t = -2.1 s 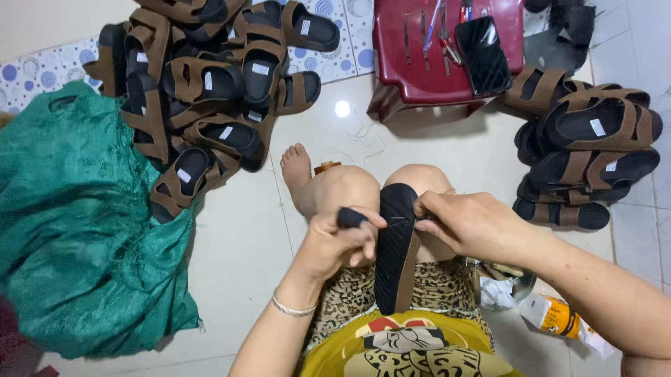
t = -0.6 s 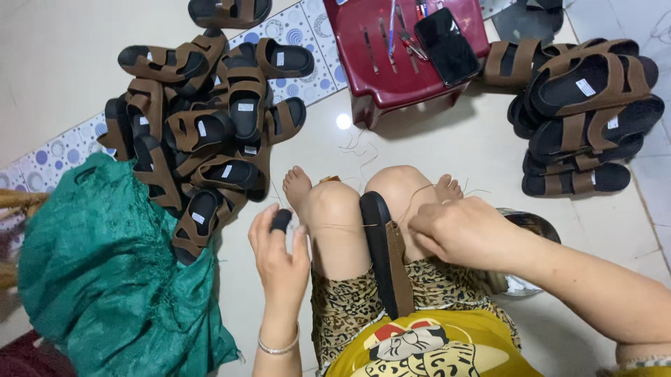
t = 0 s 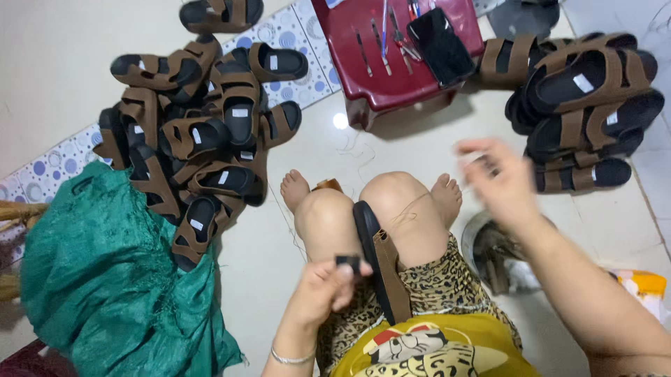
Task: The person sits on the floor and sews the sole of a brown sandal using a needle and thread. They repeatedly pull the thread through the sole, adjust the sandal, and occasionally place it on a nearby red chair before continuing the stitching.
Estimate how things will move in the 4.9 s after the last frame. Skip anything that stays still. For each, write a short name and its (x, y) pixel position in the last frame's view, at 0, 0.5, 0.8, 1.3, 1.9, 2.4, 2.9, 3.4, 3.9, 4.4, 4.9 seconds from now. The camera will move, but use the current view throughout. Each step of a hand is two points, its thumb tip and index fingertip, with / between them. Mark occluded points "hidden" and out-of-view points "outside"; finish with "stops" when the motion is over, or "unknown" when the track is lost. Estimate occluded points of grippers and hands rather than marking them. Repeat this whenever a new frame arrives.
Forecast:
wooden-handled stitching awl: (489, 165) (476, 168) (469, 169) (458, 171) hidden hidden (395, 235) (395, 239) (469, 240) (429, 234) hidden
brown sewing thread: (407, 213) (339, 222) (334, 218) (330, 236) (402, 205) (402, 205) (366, 241) (365, 244) (407, 238) (397, 237) (388, 241)
left hand: (349, 270)/(367, 270) (287, 172)/(291, 156) (281, 151)/(294, 142) (237, 214)/(225, 218) (371, 259)/(356, 213) (377, 253)/(363, 207) (357, 250)/(346, 259) (352, 252)/(359, 251) (348, 257)/(345, 246) (388, 248)/(369, 265) (377, 234)/(368, 251)
right hand: (462, 166)/(459, 150) (396, 244)/(391, 256) (374, 230)/(375, 256) (451, 182)/(441, 143) (414, 260)/(382, 242) (416, 254)/(393, 243) (393, 247)/(386, 223) (396, 250)/(389, 225) (473, 250)/(448, 217) (406, 254)/(404, 239) (395, 237)/(389, 233)

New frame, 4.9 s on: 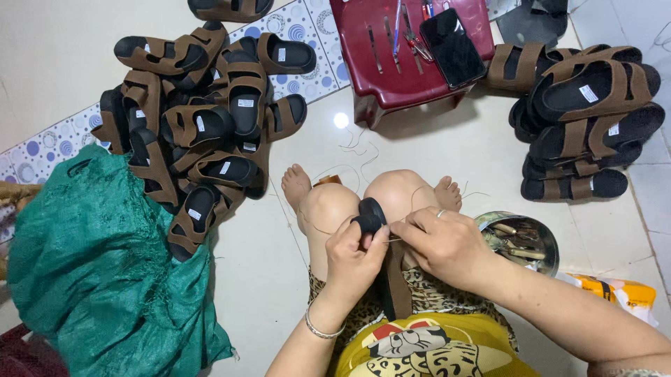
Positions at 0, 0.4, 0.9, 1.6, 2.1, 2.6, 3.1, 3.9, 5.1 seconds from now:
red-handled thread snips: (417, 47) (417, 47) (417, 47) (417, 47) (417, 47) (411, 38) (418, 79) (439, 221) (411, 240)
wooden-handled stitching awl: hidden hidden hidden (411, 234) (480, 143) hidden hidden hidden (437, 236)
brown sewing thread: (392, 237) (406, 215) (394, 235) (362, 218) (343, 224) (337, 229) (347, 223) (338, 233) (361, 233)
left hand: (383, 228)/(373, 245) (356, 238)/(357, 248) (348, 186)/(358, 205) (321, 145)/(336, 149) (268, 219)/(248, 207) (310, 226)/(307, 208) (316, 219)/(313, 204) (407, 249)/(391, 257) (346, 231)/(350, 228)
right hand: (401, 233)/(395, 228) (456, 176)/(458, 173) (408, 247)/(404, 246) (393, 223)/(397, 243) (458, 141)/(455, 139) (418, 75)/(416, 65) (433, 87)/(434, 84) (457, 214)/(437, 200) (404, 234)/(408, 217)

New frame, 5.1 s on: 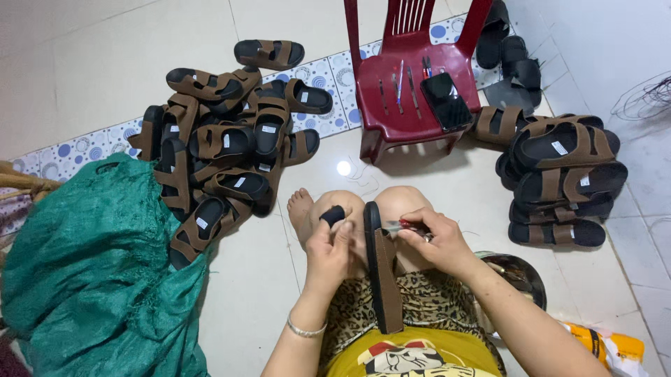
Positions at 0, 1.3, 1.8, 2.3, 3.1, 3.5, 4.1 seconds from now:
brown sandal with black sole: (383, 267) (383, 267) (383, 267) (392, 261) (389, 261) (392, 259) (408, 250)
red-handled thread snips: (404, 225) (400, 222) (401, 226) (383, 232) (378, 221) (392, 191) (454, 169)
wooden-handled stitching awl: (427, 237) (419, 237) (432, 238) (476, 215) (467, 192) (467, 202) (468, 221)
brown sewing thread: (360, 230) (370, 228) (355, 222) (358, 229) (336, 230) (327, 231) (327, 237)
left hand: (348, 220)/(350, 223) (369, 236)/(361, 250) (333, 220)/(344, 227) (344, 217)/(355, 231) (299, 229)/(317, 236) (351, 236)/(359, 241) (361, 285)/(347, 282)
right hand: (398, 233)/(402, 219) (394, 230)/(401, 214) (403, 237)/(407, 220) (411, 221)/(409, 214) (394, 220)/(392, 203) (384, 201)/(388, 181) (447, 186)/(437, 169)

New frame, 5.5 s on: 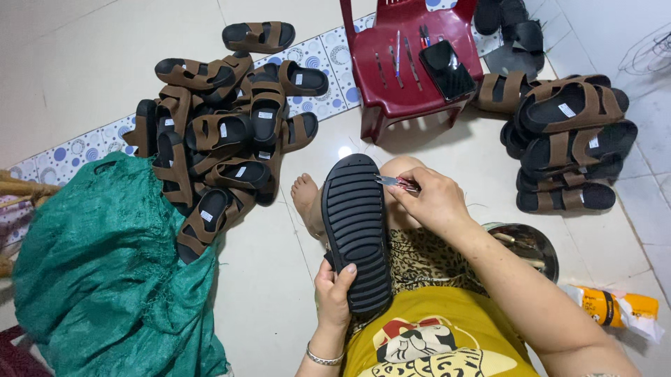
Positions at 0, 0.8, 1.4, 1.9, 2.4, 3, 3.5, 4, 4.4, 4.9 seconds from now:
red-handled thread snips: (397, 183) (398, 179) (401, 180) (398, 178) (393, 177) (400, 178) (391, 176) (401, 177) (410, 178) (393, 176)
right hand: (392, 189)/(403, 179) (392, 185)/(402, 181) (397, 187)/(405, 178) (393, 185)/(408, 176) (392, 180)/(403, 184) (393, 184)/(405, 185) (387, 180)/(403, 175) (382, 178)/(395, 183) (396, 181)/(395, 183) (386, 184)/(397, 173)

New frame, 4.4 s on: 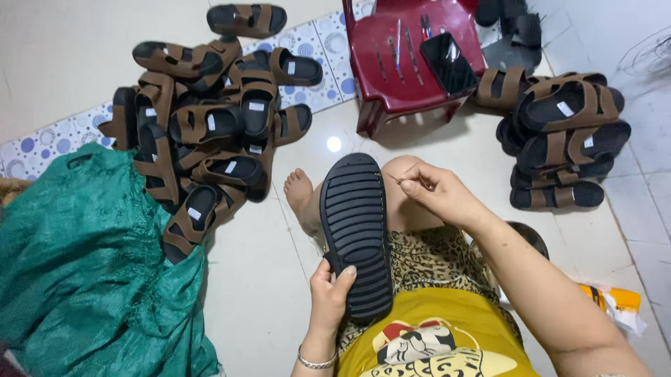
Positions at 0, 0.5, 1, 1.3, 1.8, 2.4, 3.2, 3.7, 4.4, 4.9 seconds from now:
red-handled thread snips: (417, 182) (398, 178) (395, 178) (394, 178) (397, 178) (401, 178) (392, 182) (393, 182) stops
left hand: (353, 268)/(349, 250) (349, 268)/(348, 252) (347, 267)/(347, 251) (351, 268)/(349, 251) (348, 266)/(346, 250) (332, 266)/(335, 250) (334, 266)/(336, 251) (333, 267)/(335, 253) (333, 268)/(335, 255) (349, 271)/(345, 256)
right hand: (403, 185)/(400, 186) (390, 187)/(401, 175) (389, 184)/(399, 176) (386, 181)/(395, 184) (405, 175)/(409, 184) (401, 188)/(401, 174) (399, 189)/(403, 174) (386, 185)/(393, 186) (390, 188)/(399, 182) (387, 183)/(397, 180)

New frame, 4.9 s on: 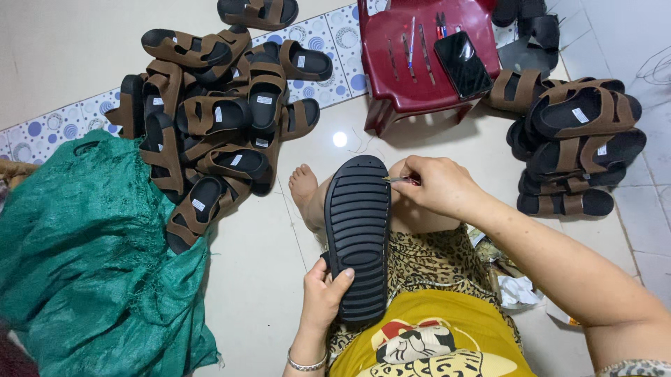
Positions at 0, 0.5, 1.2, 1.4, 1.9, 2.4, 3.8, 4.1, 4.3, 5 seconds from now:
brown sandal with black sole: (358, 239) (356, 238) (355, 238) (357, 238) (350, 239) (353, 235) (369, 237) (373, 238) (375, 238) (378, 240)
red-handled thread snips: (404, 179) (407, 177) (412, 174) (413, 173) (436, 181) (413, 210) (406, 183) (400, 183) (396, 181) hidden
wooden-handled stitching awl: hidden hidden hidden hidden (446, 204) (422, 242) hidden hidden hidden hidden
left hand: (352, 271)/(349, 255) (350, 269)/(347, 253) (349, 270)/(346, 254) (353, 274)/(348, 258) (337, 270)/(340, 252) (365, 281)/(353, 251) (380, 290)/(366, 269) (395, 290)/(378, 272) (400, 290)/(382, 275) (403, 300)/(391, 298)
right hand: (395, 183)/(404, 181) (385, 180)/(400, 188) (408, 169)/(391, 177) (389, 176)/(392, 183) (428, 172)/(426, 162) (405, 218)/(391, 212) (403, 186)/(408, 187) (394, 187)/(408, 187) (391, 186)/(409, 186) (385, 187)/(396, 201)

